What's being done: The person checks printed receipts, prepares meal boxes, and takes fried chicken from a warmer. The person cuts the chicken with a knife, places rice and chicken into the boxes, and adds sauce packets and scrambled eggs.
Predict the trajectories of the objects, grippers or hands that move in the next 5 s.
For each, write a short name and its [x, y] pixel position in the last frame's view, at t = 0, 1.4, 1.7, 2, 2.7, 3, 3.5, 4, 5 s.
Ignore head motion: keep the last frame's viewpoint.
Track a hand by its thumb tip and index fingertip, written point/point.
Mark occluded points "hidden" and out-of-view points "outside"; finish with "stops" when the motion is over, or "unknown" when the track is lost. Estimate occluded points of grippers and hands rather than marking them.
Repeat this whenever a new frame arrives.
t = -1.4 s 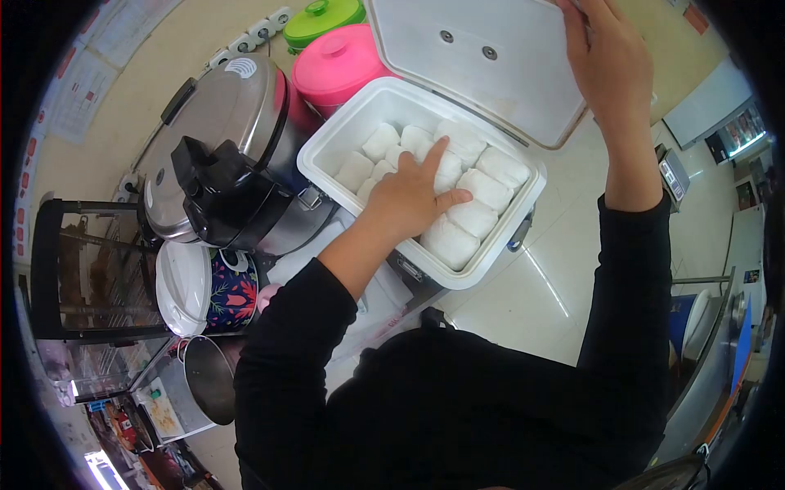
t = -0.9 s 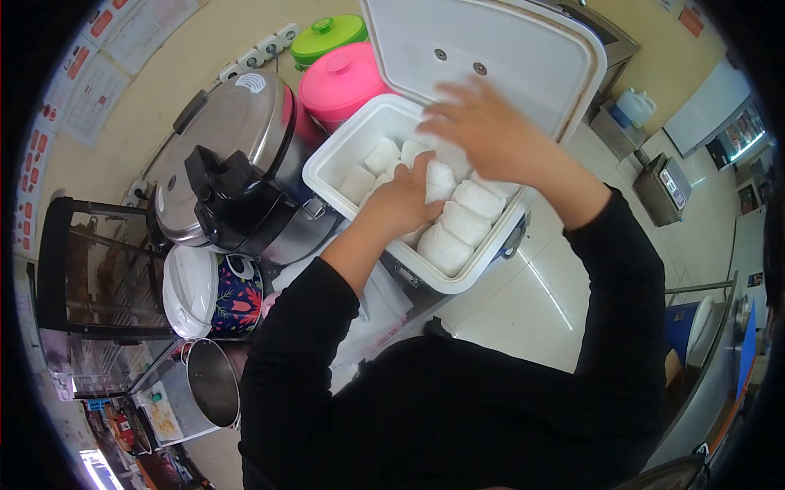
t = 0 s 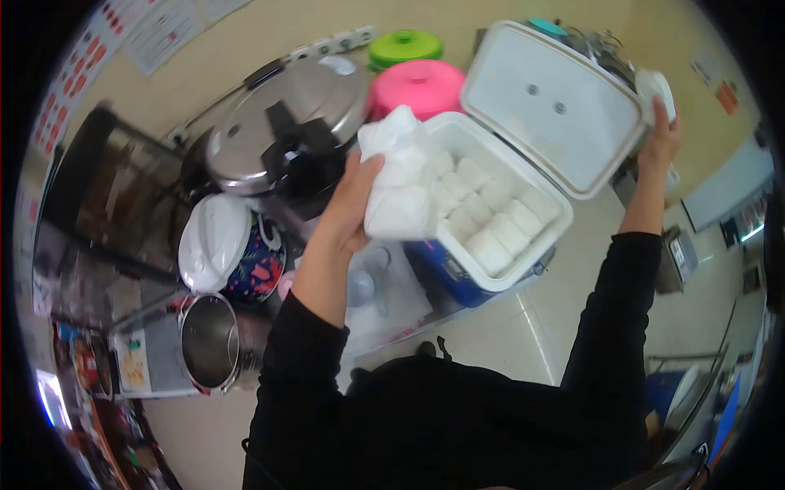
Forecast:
paper-wrapped rice portion: [655, 93] [110, 388] [96, 394] [92, 432] [76, 397] [71, 386] [66, 370] [70, 357] [98, 364]
paper-wrapped rice portion: [392, 135] outside outside outside [117, 453] [114, 447] [102, 426] [97, 408] [78, 387]
paper-wrapped rice portion: [400, 169] outside outside outside [118, 456] [114, 449] [102, 432] [96, 412] [77, 395]
paper-wrapped rice portion: [400, 213] outside outside outside [121, 460] [117, 452] [103, 438] [96, 416] [76, 398]
left hand: [381, 153]/[383, 148] outside outside outside [115, 460]/[120, 457] [113, 454]/[117, 451] [100, 434]/[101, 428] [91, 410]/[94, 405] [72, 391]/[77, 386]
right hand: [654, 95]/[665, 93] [109, 381]/[110, 362] [93, 384]/[94, 386] [88, 423]/[92, 428] unknown

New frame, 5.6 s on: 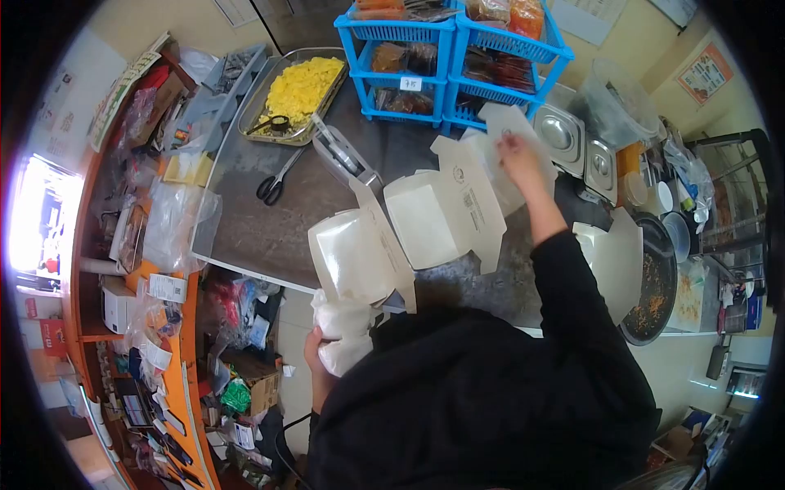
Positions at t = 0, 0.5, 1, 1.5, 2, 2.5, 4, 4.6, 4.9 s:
paper-wrapped rice portion: [500, 157] [492, 160] [483, 163] [475, 166] [475, 166] hidden hidden hidden hidden
paper-wrapped rice portion: [342, 315] [362, 304] [368, 264] [409, 199] [419, 207] hidden hidden hidden hidden
paper-wrapped rice portion: [346, 354] [354, 341] [331, 305] [369, 255] hidden hidden hidden hidden hidden
sliding glass warmer door with red handle: hidden hidden hidden hidden hidden hidden [759, 272] [749, 257] [744, 247]
left hand: [309, 328]/[338, 307] [328, 314]/[358, 301] [316, 273]/[350, 261] [374, 227]/[355, 230] [329, 199]/[323, 197] [685, 380]/[688, 374] [734, 328]/[736, 327] [731, 308]/[732, 305] [734, 306]/[736, 303]
right hand: [496, 143]/[503, 136] [368, 336]/[367, 294] [382, 267]/[373, 246] [412, 209]/[430, 190] [586, 393]/[596, 381] [661, 408]/[663, 402] [749, 300]/[747, 284] [759, 277]/[757, 275] unknown

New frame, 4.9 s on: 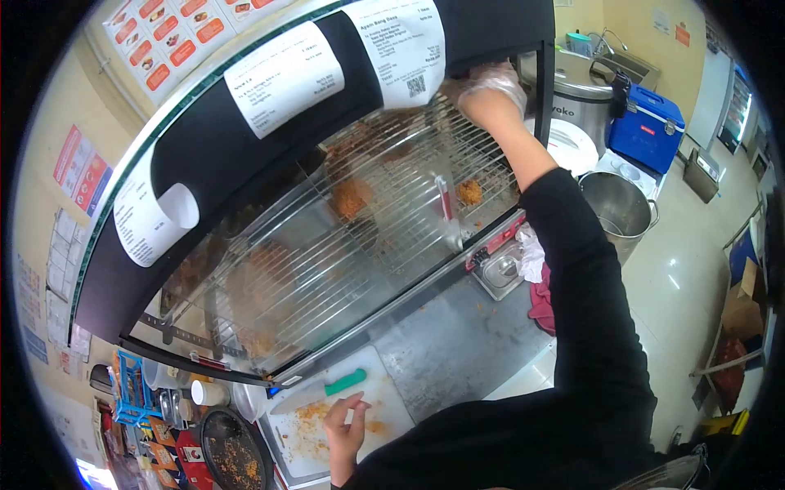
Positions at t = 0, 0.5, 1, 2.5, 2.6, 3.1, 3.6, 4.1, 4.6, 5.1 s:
round fried chicken piece: hidden hidden hidden hidden hidden hidden [474, 91] [512, 123] [380, 357] [319, 431]
fried chicken drumstick: hidden hidden hidden hidden hidden hidden hidden [500, 96] [360, 329] [298, 413]
fried chicken piece with pointed tip: hidden hidden hidden hidden hidden hidden hidden [474, 118] [334, 352] [298, 433]
left hand: [361, 405]/[360, 394] [345, 417]/[340, 408] [356, 414]/[352, 403] [359, 409]/[357, 399] [359, 407]/[358, 398] [366, 403]/[364, 394] [364, 411]/[361, 402] [346, 423]/[345, 415] [274, 463]/[269, 459] outside
right hand: [464, 78]/[481, 66] [467, 65]/[475, 61] [464, 55]/[461, 42] [463, 75]/[477, 69] [465, 78]/[479, 72] [471, 97]/[482, 90] [474, 100]/[474, 80] [496, 151]/[506, 113] [354, 390]/[345, 364] [320, 450]/[291, 439]

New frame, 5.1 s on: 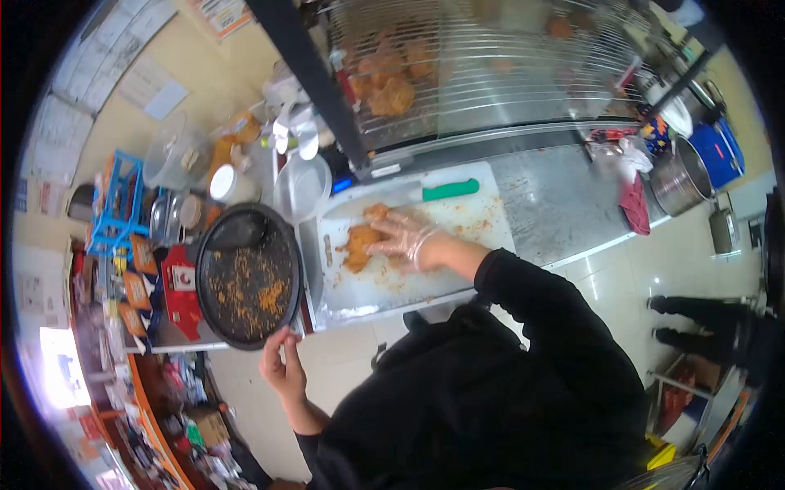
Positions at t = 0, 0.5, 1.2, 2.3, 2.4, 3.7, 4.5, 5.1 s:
sliding glass warmer door with red handle: [564, 61] [564, 61] [620, 61] [612, 58] [612, 58] [612, 58] [612, 58] hidden
sliding glass warmer door with red handle: [417, 67] [417, 67] [452, 35] [598, 52] [598, 52] [598, 52] [598, 52] hidden
crispy fried chicken piece: [390, 97] [390, 97] [390, 97] [390, 97] [390, 97] [390, 97] [372, 170] [247, 290]
left hand: [287, 337]/[284, 328] [344, 260]/[332, 239] [388, 104]/[347, 82] [387, 321]/[369, 307] [362, 338]/[347, 326] [301, 345]/[289, 333] [257, 376]/[243, 365] [190, 406]/[181, 399]
right hand: [401, 270]/[368, 247] [601, 111]/[601, 95] [658, 110]/[660, 101] [485, 130]/[477, 105] [460, 104]/[458, 75] [456, 70]/[471, 51] [362, 161]/[350, 154] [207, 282]/[196, 266]

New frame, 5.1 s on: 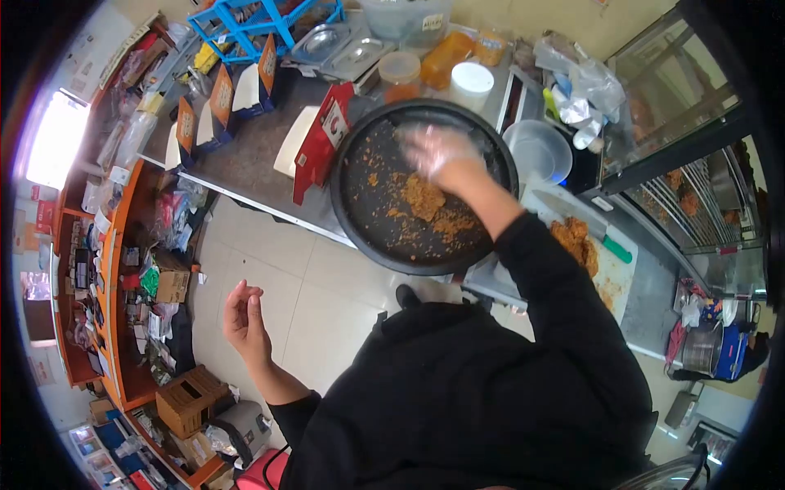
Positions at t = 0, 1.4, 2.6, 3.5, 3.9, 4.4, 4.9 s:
red takeaway box: [314, 141] [314, 141] [314, 141] [314, 141] [314, 141] [300, 154] [329, 133]
crispy fried chicken piece: [423, 196] [423, 196] [423, 196] [433, 213] [347, 104] [293, 165] hidden
black stone pestle: [454, 145] [452, 158] [440, 106] [445, 141] stops
left hand: [253, 299]/[243, 282] [215, 296]/[205, 280] [219, 322]/[208, 307] [239, 306]/[230, 292] [233, 321]/[225, 310] [231, 345]/[222, 335] [294, 257]/[283, 237]
right hand: [411, 159]/[408, 131] [431, 144]/[441, 135] [412, 121]/[418, 99] [418, 222]/[416, 210] [317, 91]/[317, 88] [259, 149]/[272, 140] [541, 193]/[536, 186]

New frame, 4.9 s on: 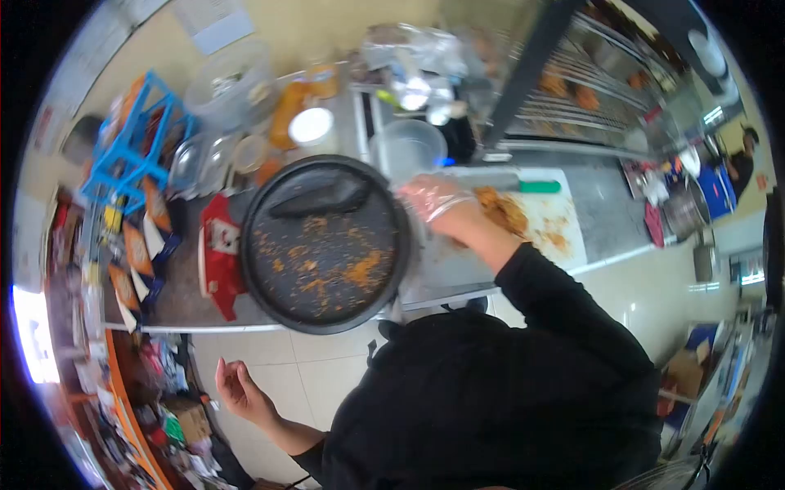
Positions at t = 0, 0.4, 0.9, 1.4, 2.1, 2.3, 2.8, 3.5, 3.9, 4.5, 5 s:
round fried chicken piece: [506, 219] [506, 219] [553, 214] [576, 222] [604, 205] stops
fried chicken drumstick: [490, 206] [490, 206] [490, 206] [490, 206] [490, 206] [490, 206] [490, 206] [490, 206] [490, 206] [529, 239] [533, 239]
green-handled knife: [513, 186] [511, 188] [576, 205] [576, 227] [577, 231] [559, 238] [559, 236] [555, 248] [554, 249] [566, 233] [546, 246]
left hand: [238, 369]/[223, 359] [502, 235]/[492, 218] [562, 225]/[548, 207] [557, 227]/[556, 224] [574, 168]/[570, 156] [553, 177]/[550, 167] [555, 175]/[551, 167] [558, 189]/[555, 182] [532, 159]/[530, 148] [548, 232]/[552, 209] [548, 185]/[546, 174]
right hand: [410, 198]/[405, 193] [541, 192]/[536, 183] [607, 230]/[610, 225] [611, 250]/[614, 249] [606, 246]/[609, 249] [587, 255]/[591, 255] [588, 257]/[593, 259] [581, 271]/[585, 277] [586, 283]/[591, 288] [590, 267]/[594, 275] [570, 267]/[577, 272]

